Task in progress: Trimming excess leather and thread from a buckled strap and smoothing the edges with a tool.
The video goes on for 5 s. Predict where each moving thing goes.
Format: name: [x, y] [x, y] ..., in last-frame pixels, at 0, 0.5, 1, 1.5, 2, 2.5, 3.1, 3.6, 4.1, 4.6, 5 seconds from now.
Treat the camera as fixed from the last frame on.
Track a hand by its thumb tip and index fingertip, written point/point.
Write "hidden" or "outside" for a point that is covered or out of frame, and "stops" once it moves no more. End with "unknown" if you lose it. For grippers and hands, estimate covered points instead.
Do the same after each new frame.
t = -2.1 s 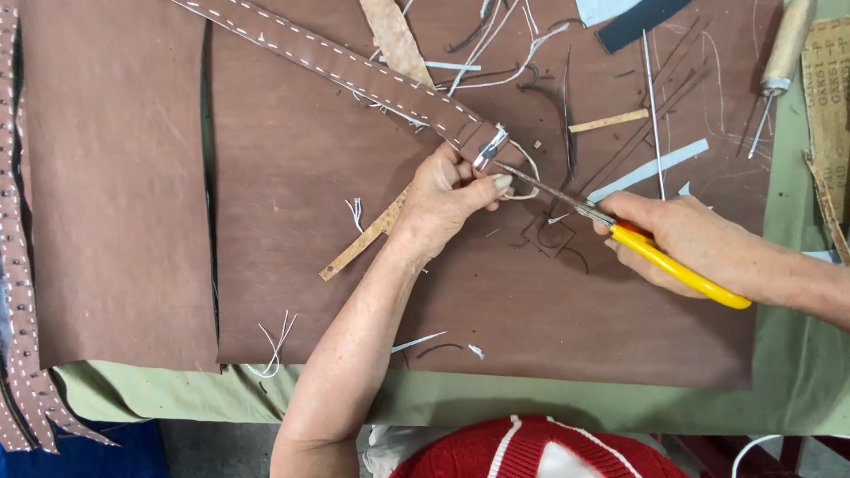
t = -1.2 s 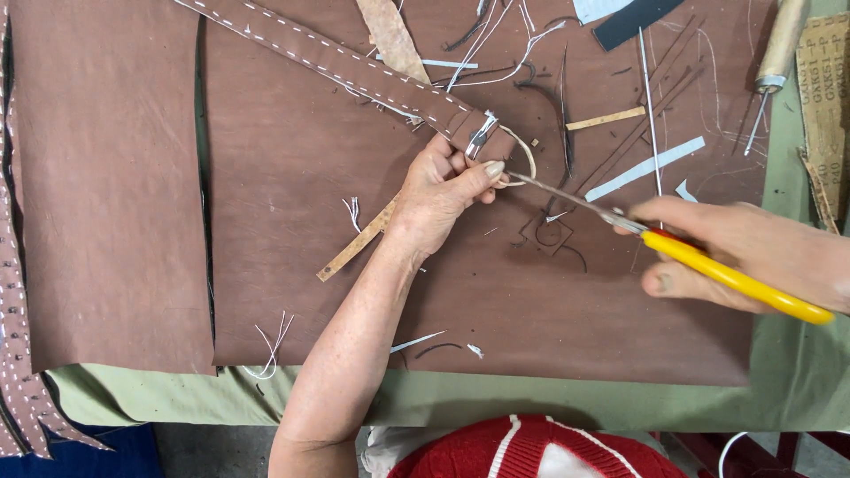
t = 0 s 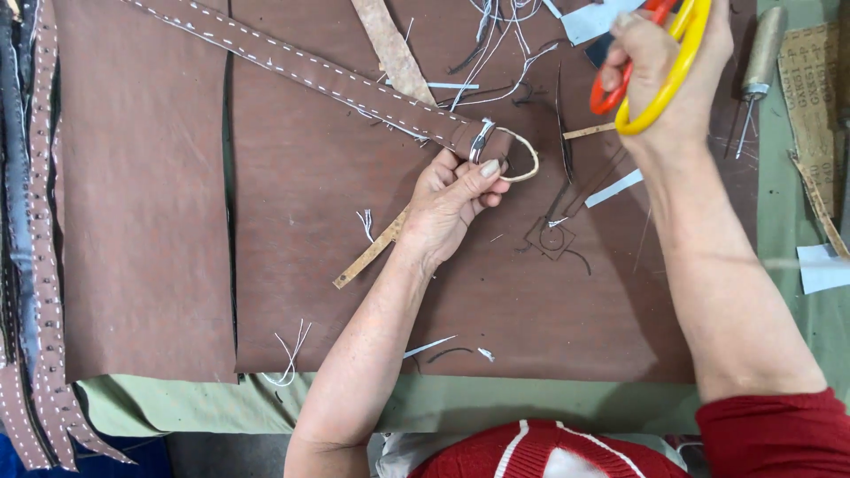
stitched brown leather strap with buckle: [325, 78] [324, 75] [329, 71] [327, 76] [293, 84] [283, 82] [288, 84] [275, 83] stops
scissors with yellow and red handles: [664, 33] [543, 62] [528, 69] [534, 68] [546, 84] [562, 183] [565, 175] [582, 157] [565, 163] [559, 173] [554, 181]
left hand: [493, 168]/[485, 156] [487, 167]/[480, 160] [485, 169]/[486, 151] [477, 155]/[479, 114] [429, 134]/[431, 137] [418, 133]/[414, 119] [430, 138]/[432, 125] [440, 145]/[441, 131] [444, 154]/[447, 141] [449, 162]/[442, 165] [448, 166]/[438, 172]
right hand: [624, 25]/outside [514, 115]/[510, 56] [496, 123]/[495, 79] [508, 111]/[501, 83] [548, 101]/[516, 95] [560, 243]/[544, 167] [568, 218]/[567, 139] [569, 209]/[583, 108] [562, 217]/[573, 131] [549, 228]/[565, 143] [539, 239]/[566, 158]

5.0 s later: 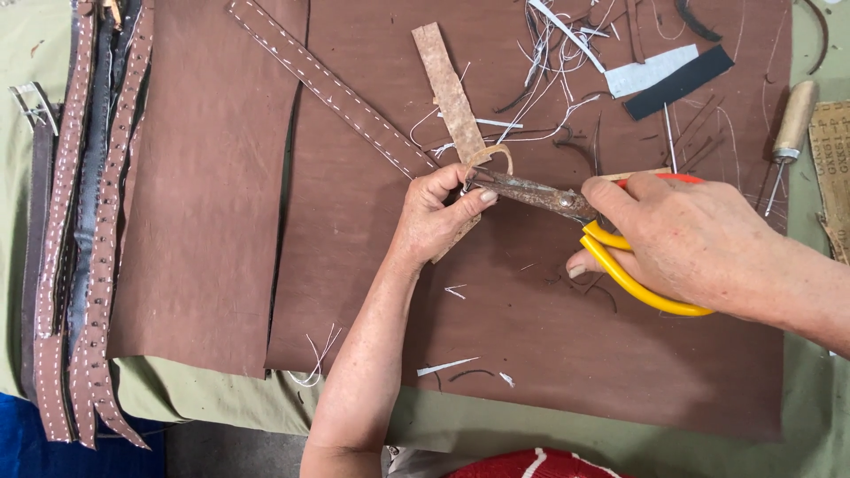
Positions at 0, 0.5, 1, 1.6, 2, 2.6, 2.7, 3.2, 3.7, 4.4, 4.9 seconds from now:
stitched brown leather strap with buckle: [348, 104] [348, 105] [350, 107] [353, 105] [355, 106] [353, 108] [354, 108] [353, 109] [355, 106] [354, 108] [375, 120]
scissors with yellow and red handles: [590, 218] [586, 225] [584, 227] [585, 227] [588, 227] [588, 225] [588, 224] [588, 223] [587, 224] [648, 206] [642, 176]
left hand: [492, 194]/[481, 199] [493, 197]/[487, 198] [495, 201]/[490, 199] [493, 199]/[490, 193] [497, 201]/[492, 198] [496, 201]/[491, 198] [497, 201]/[492, 198] [499, 199]/[489, 202] [498, 196]/[497, 189] [490, 178]/[488, 164] [511, 188]/[523, 185]
right hand: [570, 271]/[603, 198] [561, 284]/[597, 203] [559, 286]/[600, 208] [556, 300]/[600, 208] [561, 289]/[603, 210] [568, 261]/[604, 204] [574, 252]/[603, 204] [594, 240]/[610, 205] [560, 283]/[598, 199] [618, 243]/[621, 195] [630, 184]/[599, 183]

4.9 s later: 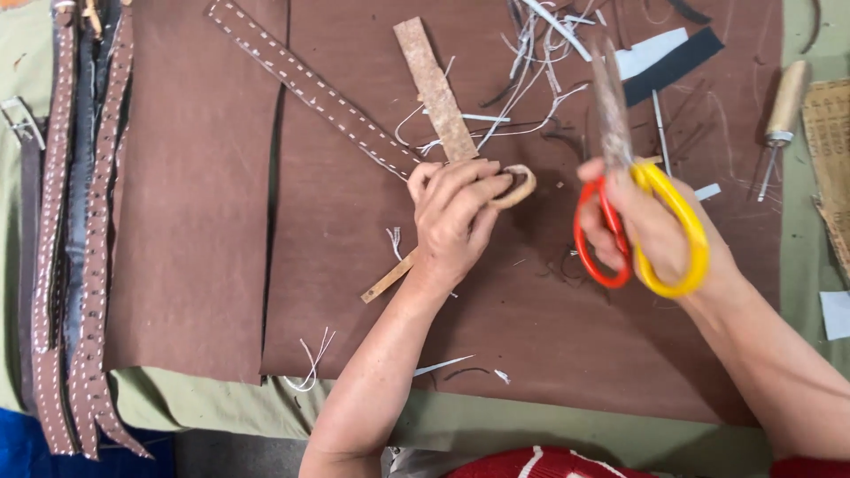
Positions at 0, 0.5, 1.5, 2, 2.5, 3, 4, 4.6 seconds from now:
stitched brown leather strap with buckle: [351, 121] [366, 126] [378, 109] [390, 118] [383, 117] [381, 115] [371, 108] [374, 104]
scissors with yellow and red handles: [624, 166] [548, 139] [554, 145] [634, 282] [600, 306] [594, 302] [583, 304] [568, 271]
left hand: [493, 184]/[505, 180] [508, 200]/[530, 195] [513, 208]/[504, 206] [506, 205]/[491, 216] [506, 200]/[497, 204] [504, 199]/[497, 202] [506, 196]/[505, 189] [517, 151]/[513, 157]
right hand: [612, 175]/[582, 174] [527, 181]/[521, 150] [526, 188]/[529, 142] [639, 303]/[602, 285] [593, 317]/[574, 312] [586, 313]/[569, 308] [581, 315]/[555, 309] [562, 284]/[541, 268]

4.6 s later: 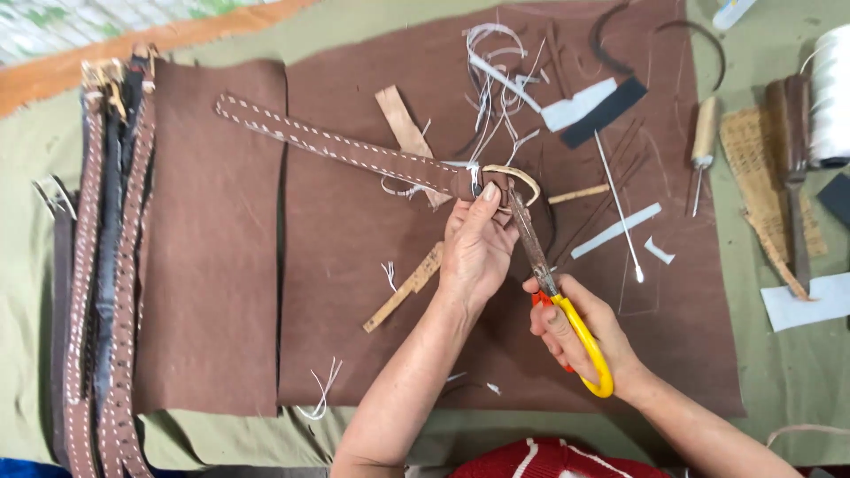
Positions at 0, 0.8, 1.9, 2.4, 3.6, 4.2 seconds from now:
stitched brown leather strap with buckle: [369, 157] [366, 131] stops
scissors with yellow and red handles: [550, 292] [552, 264] [568, 258] [557, 267] [544, 275] [541, 271]
left hand: [496, 189]/[494, 195] [495, 159]/[500, 161] [487, 170]/[478, 178] [489, 167]/[491, 161] [488, 162]/[499, 166] [486, 161]/[496, 168]
right hand: [545, 305]/[527, 291] [554, 280]/[524, 267] [580, 269]/[541, 276] [567, 278]/[531, 280] [543, 304]/[524, 276] [553, 295]/[512, 273]

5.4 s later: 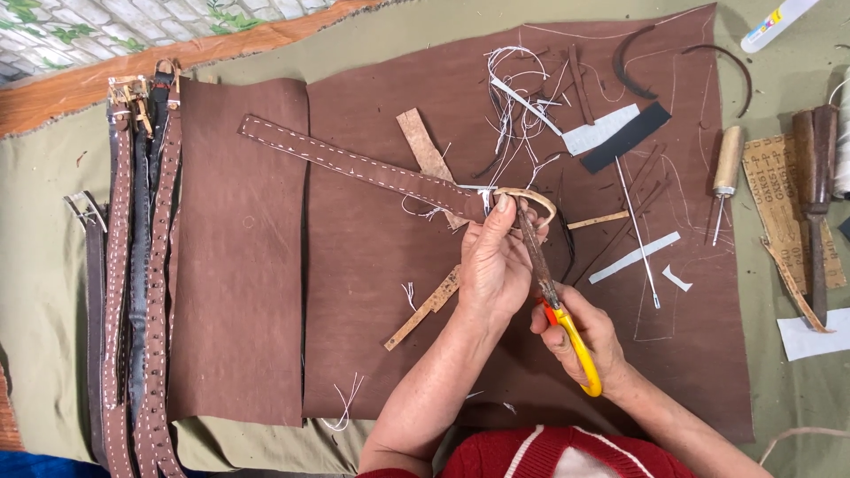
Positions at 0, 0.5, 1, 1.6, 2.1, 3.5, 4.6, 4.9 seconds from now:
scissors with yellow and red handles: [554, 304] [561, 304] [557, 317] [559, 308] [561, 309] stops
left hand: [507, 201]/[516, 205] [512, 202]/[517, 202] [487, 193]/[498, 200] [499, 201]/[509, 205] [503, 203]/[506, 204] [513, 214]/[522, 214] [521, 220]/[531, 219] [524, 220]/[526, 221]
right hand: [555, 336]/[537, 301] [560, 333]/[541, 299] [582, 339]/[526, 317] [582, 333]/[529, 312] [566, 329]/[533, 309] [557, 338]/[543, 311] [553, 320]/[545, 317] [556, 322]/[543, 314]

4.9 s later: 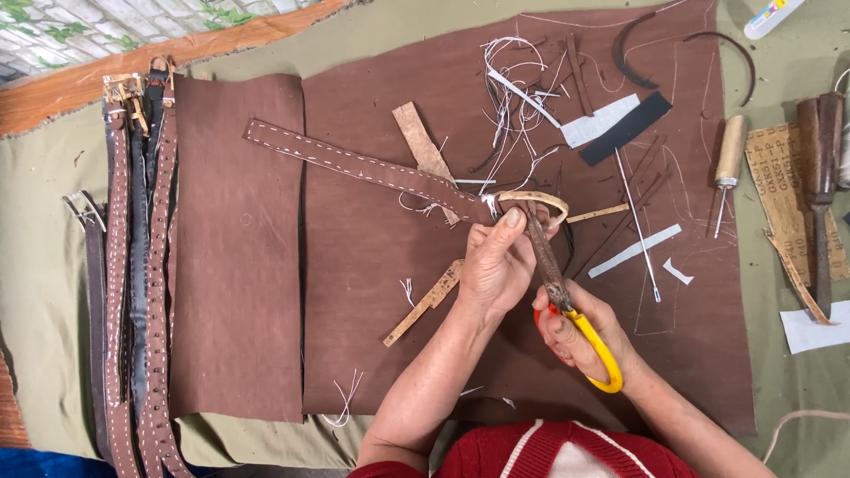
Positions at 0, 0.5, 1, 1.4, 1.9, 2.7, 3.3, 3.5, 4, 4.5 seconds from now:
scissors with yellow and red handles: [563, 304] [564, 301] [558, 300] [564, 300] [557, 301] [561, 306] [568, 303] [566, 303] [573, 297] [581, 307]
left hand: [519, 214]/[522, 215] [517, 209]/[511, 225] [508, 208]/[499, 233] [510, 207]/[499, 227] [508, 206]/[501, 228] [512, 212]/[518, 225] [520, 211]/[508, 240] [520, 212]/[510, 242] [539, 212]/[516, 245] [495, 205]/[507, 198]
right hand: [552, 316]/[540, 308] [538, 312]/[535, 308] [541, 305]/[532, 302] [539, 314]/[537, 315] [535, 309]/[531, 300] [538, 308]/[539, 300] [542, 311]/[541, 312] [545, 315]/[544, 319] [558, 307]/[549, 312] [553, 334]/[559, 298]

